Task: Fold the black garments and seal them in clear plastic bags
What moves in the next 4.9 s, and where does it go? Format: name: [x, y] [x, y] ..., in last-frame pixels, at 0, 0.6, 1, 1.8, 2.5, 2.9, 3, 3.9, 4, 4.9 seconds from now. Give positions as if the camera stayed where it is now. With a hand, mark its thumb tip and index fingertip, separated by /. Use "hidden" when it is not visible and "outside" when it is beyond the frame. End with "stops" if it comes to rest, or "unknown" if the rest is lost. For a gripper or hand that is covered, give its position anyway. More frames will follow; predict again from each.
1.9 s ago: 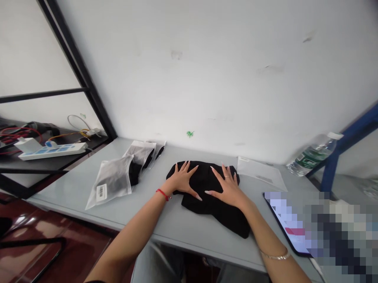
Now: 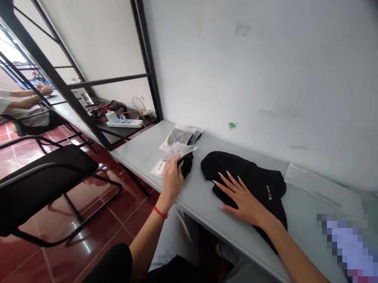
clear plastic bag with label: [171, 158] [246, 153] [251, 151] [253, 155] [252, 158] [246, 154] [243, 152] [215, 138] [214, 138] [210, 138]
black garment with white logo: [185, 163] [251, 161] [253, 163] [255, 165] [256, 166] [253, 162] [250, 161] [241, 158] [242, 159] [264, 169]
left hand: [180, 164]/[182, 156] [246, 166]/[253, 160] [245, 176]/[252, 159] [240, 163]/[242, 156] [228, 162]/[234, 150] [219, 148]/[225, 147] [216, 145]/[221, 145] [193, 134]/[196, 134] [192, 135]/[195, 134] [186, 138]/[189, 137]
right hand: [221, 207]/[216, 182] [247, 179]/[253, 166] [250, 174]/[259, 164] [250, 170]/[260, 168] [254, 173]/[259, 167] [262, 172]/[257, 167] [263, 172]/[258, 168] [283, 170]/[280, 167] [286, 171]/[283, 168] [322, 176]/[320, 175]

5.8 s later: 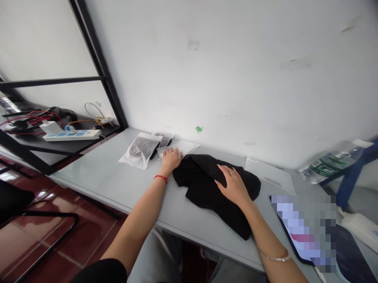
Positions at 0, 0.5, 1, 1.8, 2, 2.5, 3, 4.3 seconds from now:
clear plastic bag with label: [182, 148] [174, 154] stops
black garment with white logo: [217, 169] [217, 168] [216, 165] [224, 152] [215, 164] [220, 165] [212, 174] [215, 172]
left hand: [181, 152]/[179, 150] [203, 171]/[208, 157] [201, 161]/[209, 156] [197, 152]/[200, 148] [197, 162]/[198, 160] [193, 158]/[193, 153] [194, 173]/[198, 164] [197, 152]/[195, 154]
right hand: [218, 179]/[218, 165] [223, 177]/[223, 165] [224, 172]/[223, 167] [245, 160]/[245, 155] [230, 173]/[234, 162] [248, 157]/[247, 159] [220, 189]/[219, 167] [235, 176]/[238, 164]

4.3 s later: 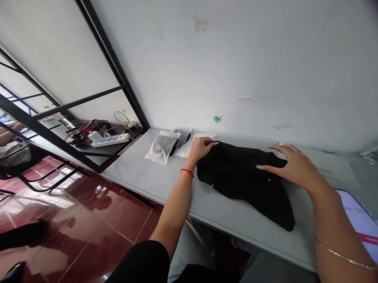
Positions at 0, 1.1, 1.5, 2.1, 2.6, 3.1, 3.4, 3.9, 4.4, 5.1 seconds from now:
clear plastic bag with label: [189, 145] [189, 145] [189, 145] [194, 149] [197, 151] stops
black garment with white logo: [239, 161] [237, 168] [239, 169] [235, 166] [236, 165] [238, 155] [248, 161] outside [249, 191] [254, 191]
left hand: [217, 142]/[215, 144] [216, 153]/[217, 152] [212, 153]/[215, 149] [197, 137]/[194, 137] [209, 186]/[214, 174] [198, 148]/[210, 148] [200, 143]/[212, 143] [240, 112]/[248, 112] [204, 133]/[204, 136] [200, 155]/[199, 155]
right hand: [263, 164]/[266, 151] [259, 160]/[262, 160] [251, 161]/[261, 146] [239, 179]/[240, 157] [242, 185]/[245, 159] [281, 175]/[269, 162] [330, 168]/[311, 157] unknown

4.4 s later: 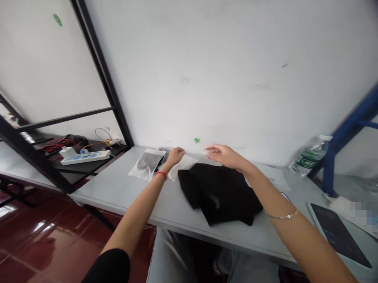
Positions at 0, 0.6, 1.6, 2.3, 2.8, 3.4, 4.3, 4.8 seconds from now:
clear plastic bag with label: [182, 166] [182, 166] [182, 166] [177, 163] [175, 141] [230, 163] [227, 163] [258, 168]
black garment with white logo: [221, 193] [225, 194] [217, 183] [216, 187] [216, 193] stops
left hand: [188, 151]/[187, 154] [185, 169]/[184, 169] [194, 196]/[209, 186] [176, 183]/[179, 168] [162, 149]/[167, 143] [214, 173]/[220, 170] [198, 164]/[200, 157] [165, 163]/[155, 156]

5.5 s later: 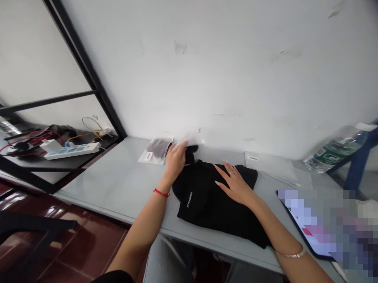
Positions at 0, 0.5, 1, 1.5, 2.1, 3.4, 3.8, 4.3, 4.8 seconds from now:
clear plastic bag with label: [188, 143] [206, 157] [209, 159] [225, 166] [267, 165] [277, 167] [282, 169] stops
black garment with white logo: [190, 153] [203, 161] [206, 162] [214, 170] [212, 168] [217, 170] [217, 169] [229, 175] [232, 177]
left hand: [182, 149]/[186, 142] [199, 163]/[200, 159] [201, 163]/[205, 163] [205, 170]/[210, 170] [201, 162]/[205, 161] [211, 166]/[212, 164] [212, 176]/[212, 157] [213, 184]/[218, 167] [215, 189]/[220, 177]
right hand: [218, 182]/[216, 166] [219, 181]/[217, 166] [221, 178]/[218, 166] [238, 172]/[229, 167] [298, 167]/[301, 158] [253, 169]/[250, 156] [227, 178]/[224, 166] [248, 163]/[250, 170] [262, 158]/[264, 155]

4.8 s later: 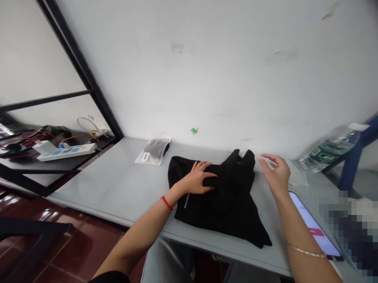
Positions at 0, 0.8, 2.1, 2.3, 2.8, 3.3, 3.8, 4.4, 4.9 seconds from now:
black garment with white logo: [229, 178] [219, 170] [210, 192] [210, 192] [211, 194] [211, 192] [208, 188] [208, 188] [203, 200]
clear plastic bag with label: [153, 151] [153, 151] [153, 151] [153, 151] [153, 151] [153, 151] [152, 150] [143, 151] [142, 151]
folded black garment: [158, 148] [158, 148] [158, 148] [158, 148] [158, 148] [158, 148] [159, 147] [151, 148] [151, 150]
left hand: [212, 190]/[217, 177] [206, 179]/[205, 165] [164, 195]/[175, 198] [161, 205]/[172, 204] [203, 174]/[204, 161] [209, 174]/[207, 161] [170, 155]/[169, 152] [154, 155]/[156, 151] [149, 152]/[152, 150]
right hand: [259, 158]/[260, 155] [235, 181]/[235, 173] [253, 217]/[250, 219] [254, 230]/[251, 232] [209, 190]/[208, 168] [206, 181]/[204, 164] [206, 183]/[202, 166] unknown

